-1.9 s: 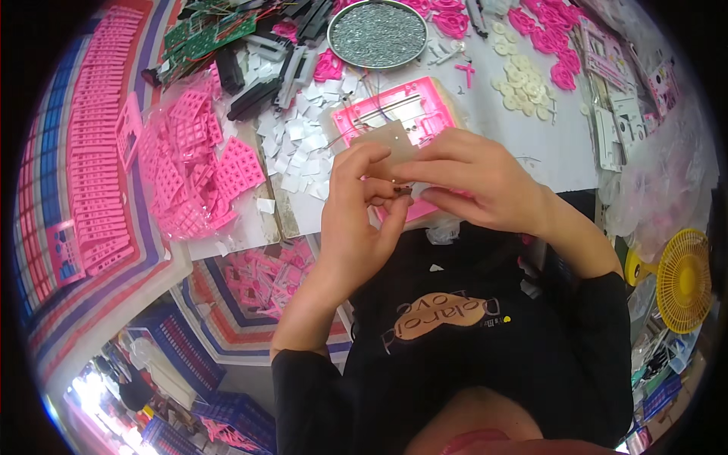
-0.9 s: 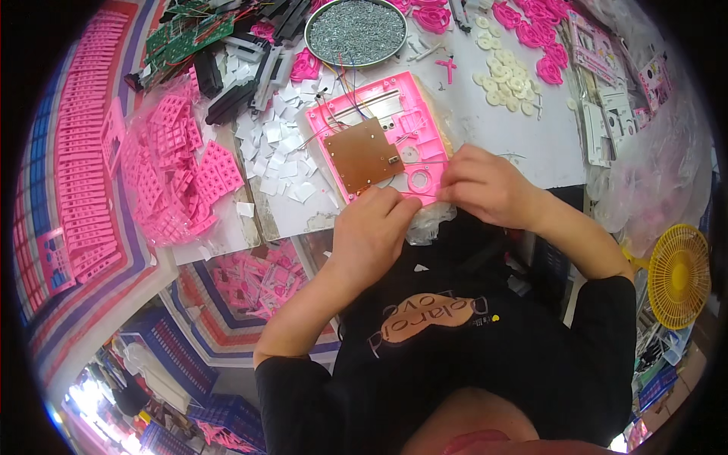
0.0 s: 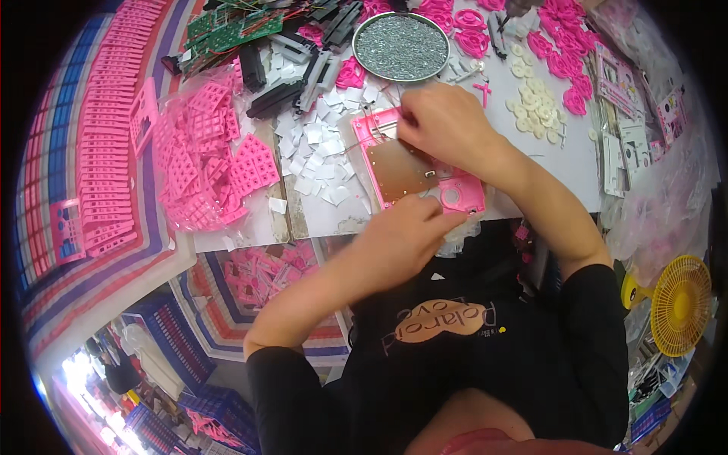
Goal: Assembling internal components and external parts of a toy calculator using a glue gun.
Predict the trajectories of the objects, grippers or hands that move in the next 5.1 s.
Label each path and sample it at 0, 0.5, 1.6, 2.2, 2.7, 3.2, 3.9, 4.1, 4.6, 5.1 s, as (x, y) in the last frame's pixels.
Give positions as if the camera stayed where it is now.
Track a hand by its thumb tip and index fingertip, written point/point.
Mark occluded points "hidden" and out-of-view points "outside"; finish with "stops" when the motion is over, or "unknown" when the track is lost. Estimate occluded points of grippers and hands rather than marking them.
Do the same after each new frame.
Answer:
brown circuit board with wires: (402, 171) (395, 172) (409, 169) (405, 166) (404, 166) (409, 170) (407, 184) (407, 188) (411, 176) (408, 173)
left hand: (432, 234)/(460, 210) (355, 143)/(343, 144) (395, 139)/(393, 134) (379, 116)/(375, 108) (383, 117)/(379, 112) (404, 137)/(403, 132) (417, 144)/(415, 138) (422, 148)/(418, 142) (418, 133)/(411, 127) (412, 138)/(412, 133)
right hand: (400, 121)/(418, 117) (417, 185)/(400, 153) (413, 125)/(407, 117) (425, 119)/(427, 113) (424, 121)/(428, 117) (445, 174)/(444, 166) (447, 169)/(452, 164) (448, 165)/(451, 160) (436, 142)/(439, 129) (451, 163)/(440, 150)

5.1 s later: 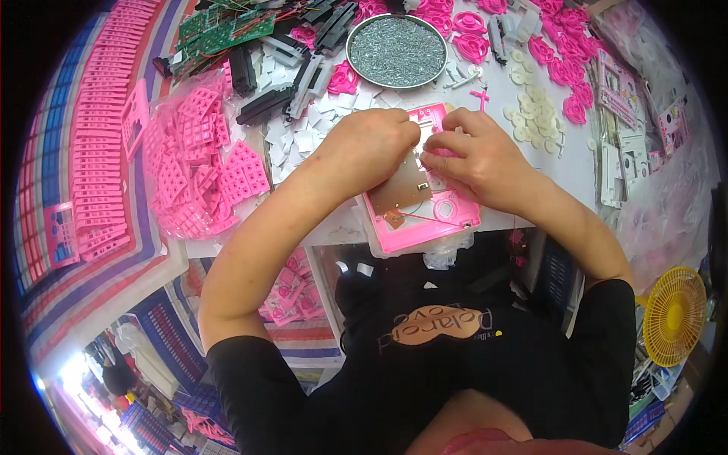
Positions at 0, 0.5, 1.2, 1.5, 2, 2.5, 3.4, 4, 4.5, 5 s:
brown circuit board with wires: (400, 183) (395, 187) (390, 184) (391, 184) (397, 183) (407, 178) (401, 183) (388, 199) stops
black and grey plastic card slot: (497, 39) (497, 39) (497, 39) (497, 39) (497, 39) (497, 39) (446, 138) (399, 160) (400, 180) (401, 172)
left hand: (405, 147)/(404, 141) (408, 139)/(411, 131) (370, 131)/(362, 124) (379, 125)/(373, 119) (390, 140)/(385, 136) (379, 156)/(378, 152) (383, 160)/(380, 158) (372, 160)/(371, 152) (381, 173)/(385, 164) (380, 170)/(383, 160)
right hand: (445, 173)/(434, 161) (437, 167)/(431, 157) (449, 172)/(434, 158) (450, 170)/(435, 158) (420, 141)/(402, 130) (479, 131)/(467, 117) (445, 112)/(437, 106) (417, 164)/(410, 134) (408, 164)/(401, 135) (419, 173)/(408, 149)

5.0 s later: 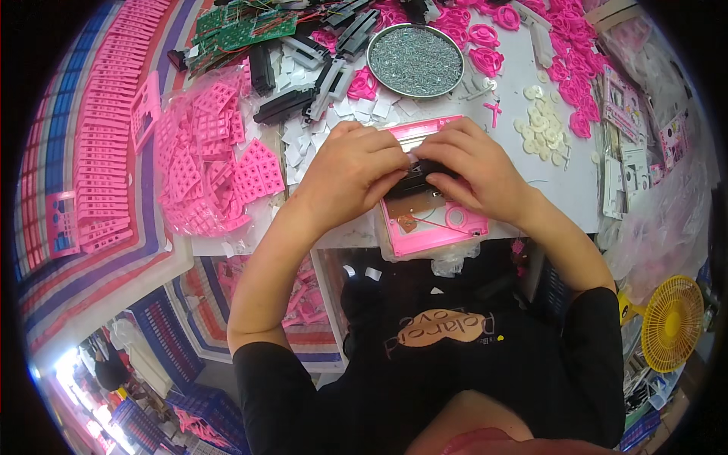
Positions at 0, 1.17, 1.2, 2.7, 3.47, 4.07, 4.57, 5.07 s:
grey electric screwdriver: (595, 18) (595, 18) (595, 18) (595, 18) (595, 18) (595, 18) (563, 6) (590, 22)
left hand: (396, 176)/(400, 166) (397, 127)/(387, 126) (395, 103)/(384, 102) (396, 179)/(390, 173) (395, 174)/(390, 164) (404, 170)/(400, 164) (416, 64)/(408, 60) (427, 87)/(415, 86)
right hand: (434, 180)/(424, 157) (489, 107)/(483, 67) (505, 73)/(507, 34) (440, 197)/(428, 163) (431, 197)/(418, 170) (442, 206)/(426, 174) outside (568, 25)/outside

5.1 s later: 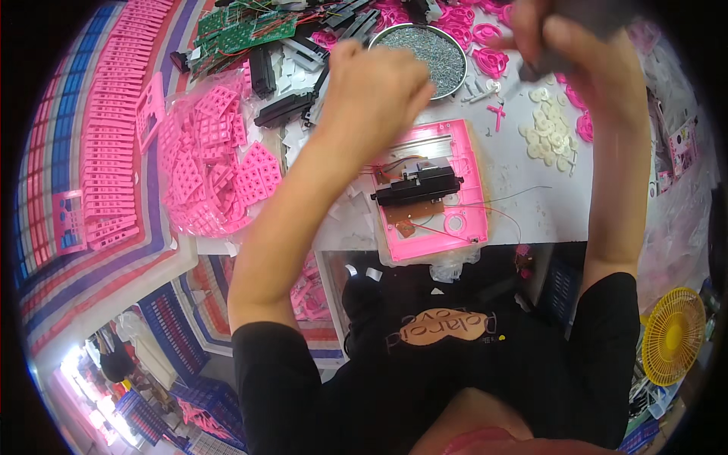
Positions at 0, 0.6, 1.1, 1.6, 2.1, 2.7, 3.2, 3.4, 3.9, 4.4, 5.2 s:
black and grey plastic card slot: (417, 185) (417, 185) (415, 187) (414, 191) (419, 190) (415, 145) (412, 142) (416, 141) (416, 140) (416, 140) (429, 130)
grey electric screwdriver: (589, 20) (603, 204) (572, 171) (547, 176) (525, 104) (558, 53) (572, 28) (576, 21) (463, 28) (620, 89) (520, 58)
left hand: (424, 91)/(412, 90) (428, 200)/(426, 193) (410, 209)/(393, 176) (416, 210)/(402, 174) (417, 209)/(402, 182) (409, 198)/(377, 151) (409, 194)/(397, 152) (407, 118)/(397, 107) (425, 60)/(426, 48) (434, 165)/(434, 162) (429, 156)/(418, 136)
right hand: (564, 25)/outside (486, 248)/(482, 155) (442, 191)/(440, 127) (402, 205)/(410, 153) (424, 221)/(393, 137) (438, 125)/(449, 131) (441, 154)/(437, 134) (440, 154)/(433, 129) (530, 20)/outside (517, 90)/(508, 20) (424, 87)/(434, 73)

